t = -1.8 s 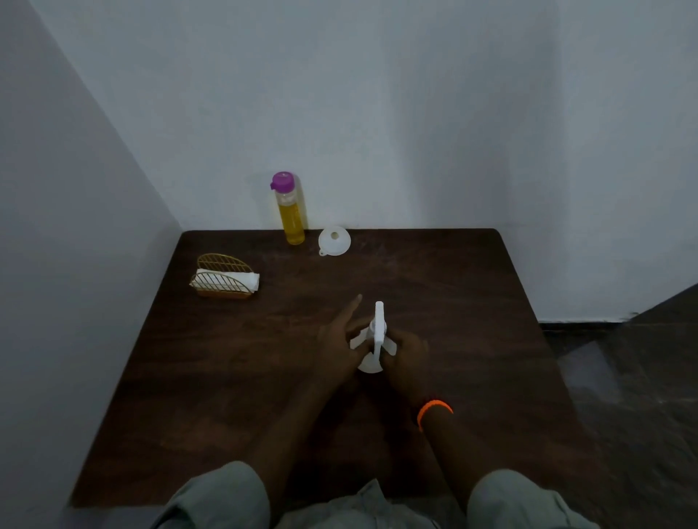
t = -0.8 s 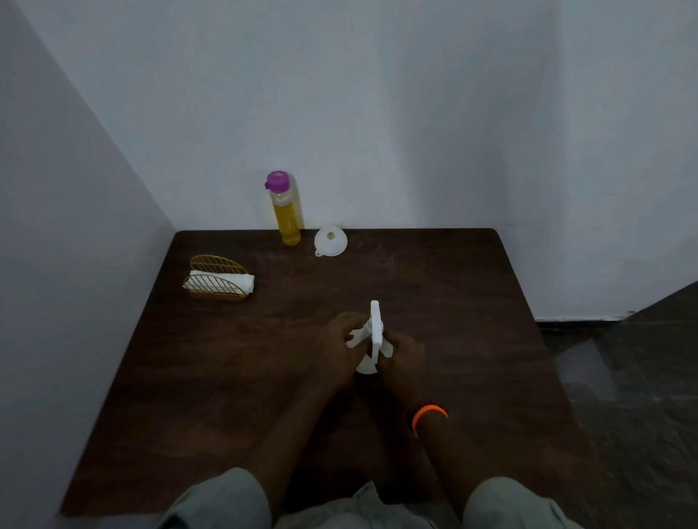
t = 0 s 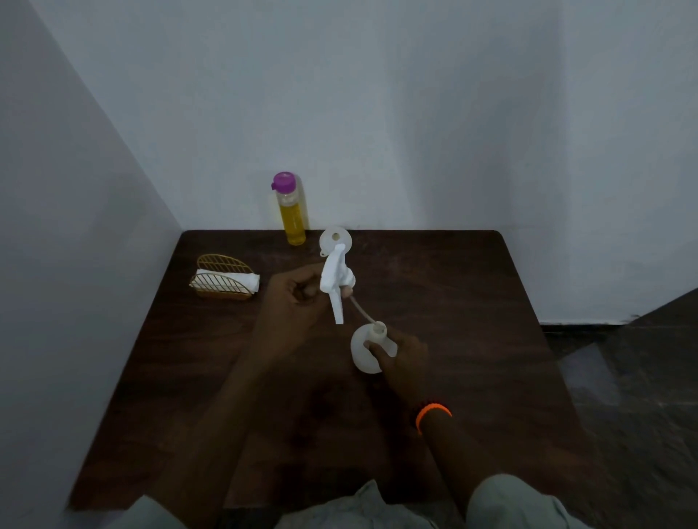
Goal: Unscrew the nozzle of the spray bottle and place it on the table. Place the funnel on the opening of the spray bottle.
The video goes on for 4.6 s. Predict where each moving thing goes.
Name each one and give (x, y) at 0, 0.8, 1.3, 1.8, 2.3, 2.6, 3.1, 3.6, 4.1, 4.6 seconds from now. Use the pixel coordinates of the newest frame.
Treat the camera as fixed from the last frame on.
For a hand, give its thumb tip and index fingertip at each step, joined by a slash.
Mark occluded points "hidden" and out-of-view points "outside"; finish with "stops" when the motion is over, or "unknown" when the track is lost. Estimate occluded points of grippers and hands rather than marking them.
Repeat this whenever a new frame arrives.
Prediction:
white spray nozzle with tube: (336, 277) (348, 326) (257, 275) (324, 360) (327, 392) stops
white plastic funnel: (336, 239) (336, 239) (336, 239) (336, 239) (336, 239) (336, 239) (336, 239) (336, 239) (340, 238) (363, 261)
left hand: (328, 293)/(337, 275) (347, 343)/(351, 303) (272, 293)/(261, 281) (316, 369)/(308, 352) (319, 401)/(314, 380) (318, 399)/(314, 374) (318, 338)/(316, 338) (326, 256)/(320, 260) (326, 249)/(324, 250) (332, 262)/(343, 260)
right hand: (366, 343)/(375, 330) (366, 343)/(377, 339) (367, 343)/(376, 330) (368, 343)/(378, 327) (366, 343)/(377, 329) (366, 348)/(378, 328) (415, 317)/(416, 297) (362, 252)/(365, 240) (357, 240)/(354, 232) (388, 258)/(382, 254)

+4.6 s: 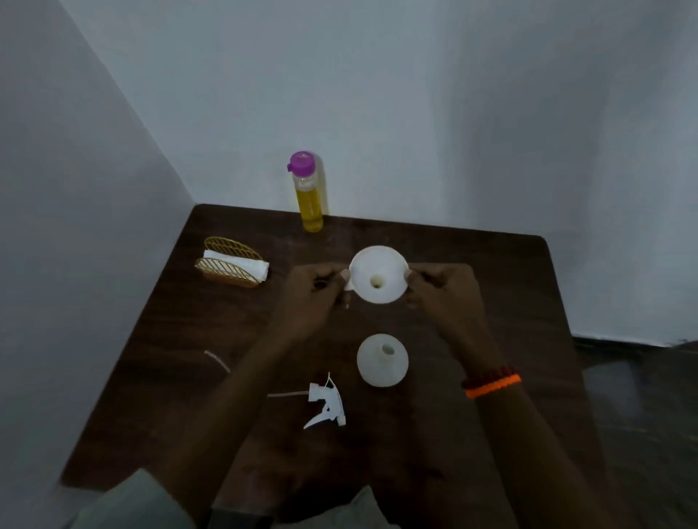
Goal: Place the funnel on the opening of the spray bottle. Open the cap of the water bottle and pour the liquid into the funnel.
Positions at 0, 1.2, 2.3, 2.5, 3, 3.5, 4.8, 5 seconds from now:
white plastic funnel: (378, 274) (389, 346) stops
clear water bottle: (309, 202) (309, 202) (309, 202) (309, 202) (309, 202) (310, 204) (349, 248) (346, 252)
purple bottle cap: (302, 164) (302, 164) (302, 164) (302, 164) (302, 164) (302, 163) (344, 184) (344, 186)
left hand: (343, 272)/(356, 270) (355, 342)/(366, 343) (355, 332)/(363, 334) (345, 315)/(352, 312) (305, 221)/(297, 215) (319, 179)/(296, 159) (362, 201)/(341, 161) (362, 202)/(339, 163)
right hand: (409, 273)/(403, 266) (421, 348)/(410, 337) (423, 330)/(417, 335) (427, 306)/(421, 315) (356, 223)/(364, 221) (317, 211)/(319, 197) (336, 231)/(343, 206) (336, 235)/(344, 215)

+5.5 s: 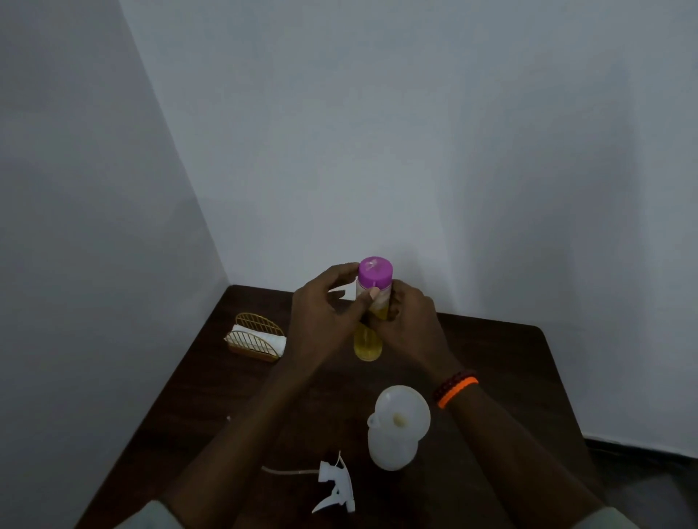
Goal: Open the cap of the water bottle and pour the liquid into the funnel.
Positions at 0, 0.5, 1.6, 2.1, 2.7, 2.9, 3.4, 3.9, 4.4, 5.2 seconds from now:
clear water bottle: (371, 322) (380, 325) (375, 334) (370, 332) (380, 326) (386, 329) (407, 331) (464, 351) (471, 404) (474, 404)
purple bottle cap: (375, 272) (382, 274) (374, 281) (358, 268) (321, 381) (324, 395) (326, 402) hidden hidden hidden
left hand: (374, 290)/(357, 261) (371, 293)/(355, 263) (373, 296)/(355, 261) (373, 280)/(355, 249) (333, 397)/(322, 369) (335, 411)/(324, 385) (340, 423)/(325, 390) (371, 393)/(370, 411) (378, 405)/(381, 413) (378, 406)/(380, 412)
right hand: (360, 307)/(373, 291) (365, 313)/(378, 292) (360, 323)/(373, 298) (355, 326)/(367, 302) (367, 327)/(381, 308) (372, 331)/(386, 308) (392, 335)/(407, 311) (448, 355)/(464, 329) (452, 419)/(456, 369) (459, 416)/(443, 364)

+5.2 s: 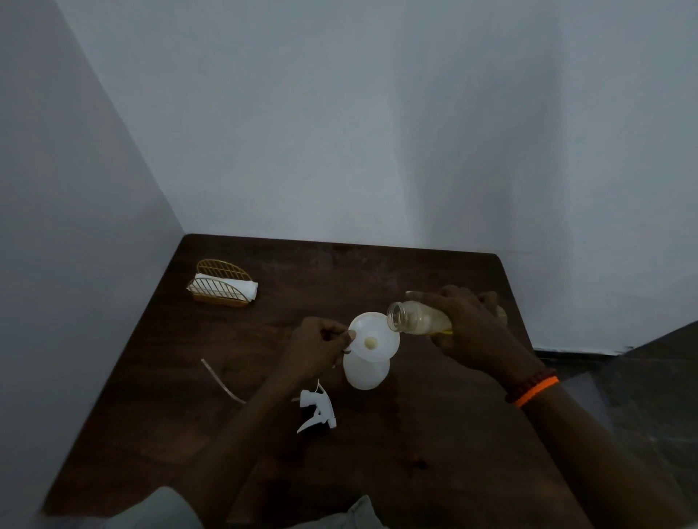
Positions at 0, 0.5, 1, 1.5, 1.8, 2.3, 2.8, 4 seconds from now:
clear water bottle: (442, 319) (442, 317) (444, 314) (446, 313) (448, 311) (448, 309) stops
right hand: (428, 331)/(413, 286) (427, 331)/(407, 286) (428, 328)/(409, 283) (431, 326)/(410, 285) (433, 325)/(412, 283) (434, 323)/(411, 281) (437, 323)/(413, 282) (440, 322)/(414, 283)

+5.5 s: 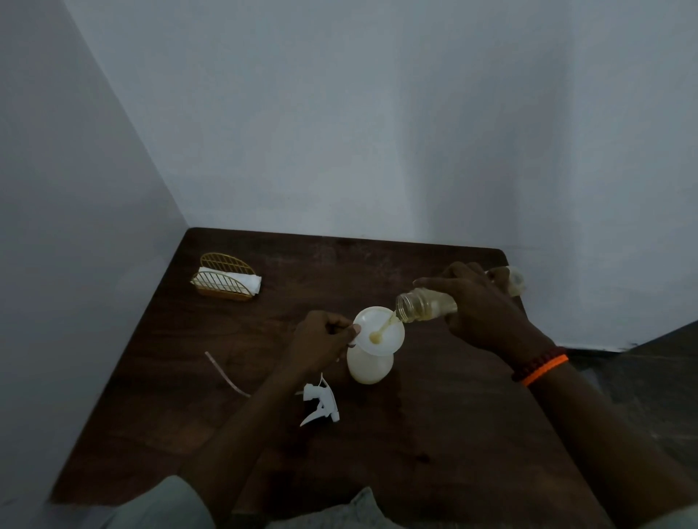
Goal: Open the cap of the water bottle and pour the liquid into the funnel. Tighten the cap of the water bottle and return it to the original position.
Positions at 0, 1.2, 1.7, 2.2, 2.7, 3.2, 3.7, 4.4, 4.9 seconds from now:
clear water bottle: (456, 296) (457, 294) (456, 293) (444, 306) (428, 314) (439, 319) (448, 316) (454, 332) (454, 326)
purple bottle cap: hidden hidden hidden hidden hidden (310, 335) (358, 261) (455, 292) (462, 283)
left hand: (356, 325)/(359, 331) (357, 325)/(358, 330) (357, 324)/(358, 331) (357, 325)/(357, 329) (334, 306)/(340, 325) (319, 346)/(308, 320) (368, 272)/(358, 250) (460, 308)/(469, 270) (465, 306)/(461, 259)
right hand: (448, 315)/(419, 276) (448, 313)/(419, 274) (445, 312)/(417, 273) (433, 324)/(409, 285) (417, 336)/(416, 293) (423, 330)/(430, 294) (431, 326)/(442, 290) (434, 329)/(448, 297) (435, 323)/(449, 290)

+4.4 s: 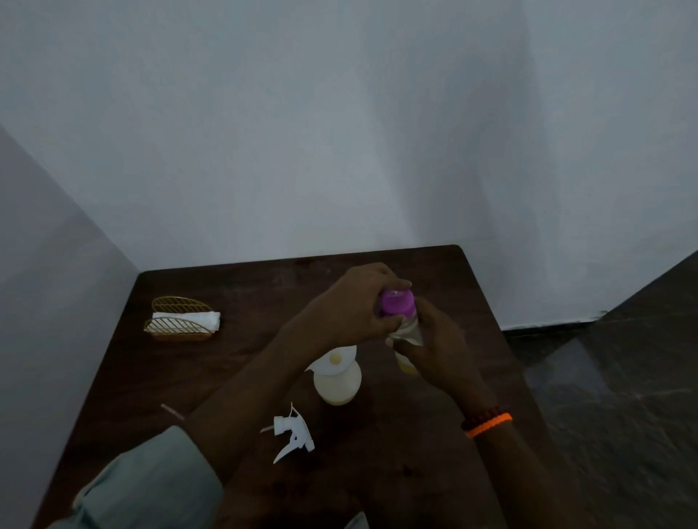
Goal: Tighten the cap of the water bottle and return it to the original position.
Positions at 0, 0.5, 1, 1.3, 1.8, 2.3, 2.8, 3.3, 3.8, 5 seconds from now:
clear water bottle: (407, 341) (405, 336) (405, 335) (400, 338) (400, 337) (409, 336) (409, 328) (333, 239) (251, 238) (253, 242)
purple bottle cap: (397, 303) (400, 294) (401, 293) (395, 290) (396, 288) (400, 287) (397, 277) (321, 191) (245, 203) (245, 212)
left hand: (403, 320)/(408, 279) (406, 317)/(397, 270) (406, 308)/(388, 255) (412, 302)/(398, 255) (419, 303)/(407, 256) (419, 304)/(397, 267) (415, 292)/(399, 255) (338, 202)/(320, 173) (257, 214)/(242, 197) (257, 227)/(248, 216)
right hand: (387, 342)/(397, 307) (386, 336)/(395, 301) (387, 335)/(396, 299) (381, 335)/(390, 301) (381, 332)/(391, 296) (390, 330)/(399, 294) (390, 324)/(399, 287) (322, 250)/(329, 207) (250, 236)/(259, 221) (298, 240)/(312, 234)

